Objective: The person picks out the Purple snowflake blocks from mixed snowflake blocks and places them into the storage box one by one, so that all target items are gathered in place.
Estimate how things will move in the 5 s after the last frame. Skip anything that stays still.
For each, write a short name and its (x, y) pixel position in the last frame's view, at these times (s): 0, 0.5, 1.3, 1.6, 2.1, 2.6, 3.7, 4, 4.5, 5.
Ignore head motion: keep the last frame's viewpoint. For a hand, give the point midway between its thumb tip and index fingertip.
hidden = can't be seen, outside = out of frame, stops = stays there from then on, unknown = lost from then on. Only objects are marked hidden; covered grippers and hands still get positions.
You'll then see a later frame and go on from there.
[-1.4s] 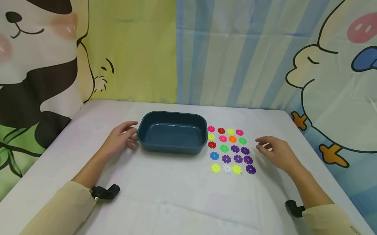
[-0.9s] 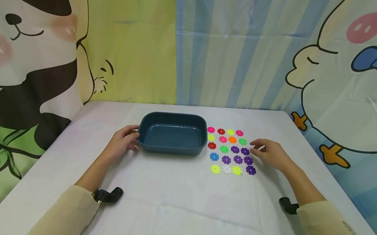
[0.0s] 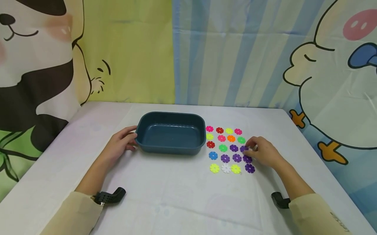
purple snowflake block: (243, 149) (244, 149) (248, 140) (247, 136) (246, 130) (239, 127) (205, 119) (197, 119) (188, 116) (181, 115)
right hand: (244, 150) (245, 149) (249, 139) (249, 134) (250, 128) (243, 124) (206, 117) (199, 116) (189, 114) (182, 113)

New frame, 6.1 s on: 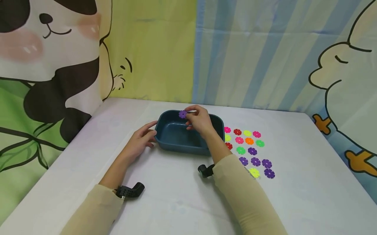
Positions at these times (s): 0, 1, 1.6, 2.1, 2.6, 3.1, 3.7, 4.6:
purple snowflake block: (183, 114) (176, 128) stops
right hand: (183, 113) (177, 126) (176, 127) (177, 124) (178, 122) (179, 119) (189, 117) (201, 120)

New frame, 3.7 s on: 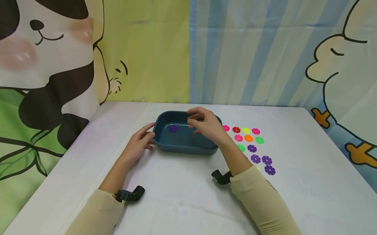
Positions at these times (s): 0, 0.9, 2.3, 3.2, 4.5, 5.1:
right hand: (186, 117) (198, 119) (236, 124) (252, 136) (254, 145) (253, 149)

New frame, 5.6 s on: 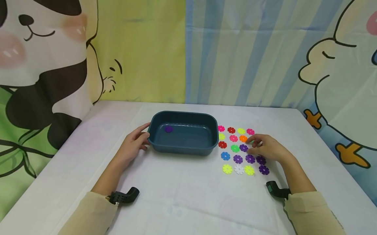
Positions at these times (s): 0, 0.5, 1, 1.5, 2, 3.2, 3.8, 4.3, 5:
purple snowflake block: (244, 148) (243, 147) (246, 147) (245, 147) (245, 147) (249, 128) (245, 123) (237, 119) (228, 115)
right hand: (245, 148) (243, 148) (244, 148) (245, 147) (245, 146) (250, 126) (247, 121) (239, 117) (230, 112)

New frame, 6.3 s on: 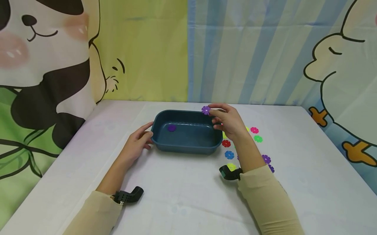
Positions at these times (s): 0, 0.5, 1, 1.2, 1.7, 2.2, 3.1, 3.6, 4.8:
purple snowflake block: (206, 110) (197, 110) (190, 113) (188, 114) (185, 117) (184, 123) (185, 128) stops
right hand: (208, 107) (199, 108) (191, 111) (188, 112) (186, 116) (184, 122) (186, 126) (182, 127) (189, 118)

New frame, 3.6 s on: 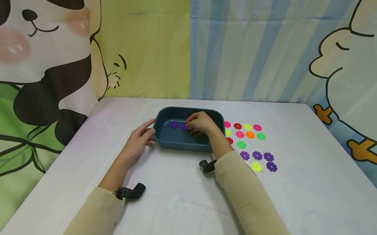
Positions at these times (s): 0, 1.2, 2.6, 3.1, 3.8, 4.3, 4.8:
right hand: (184, 125) (191, 115) (207, 120) (213, 122) (223, 124) (230, 127) (237, 129)

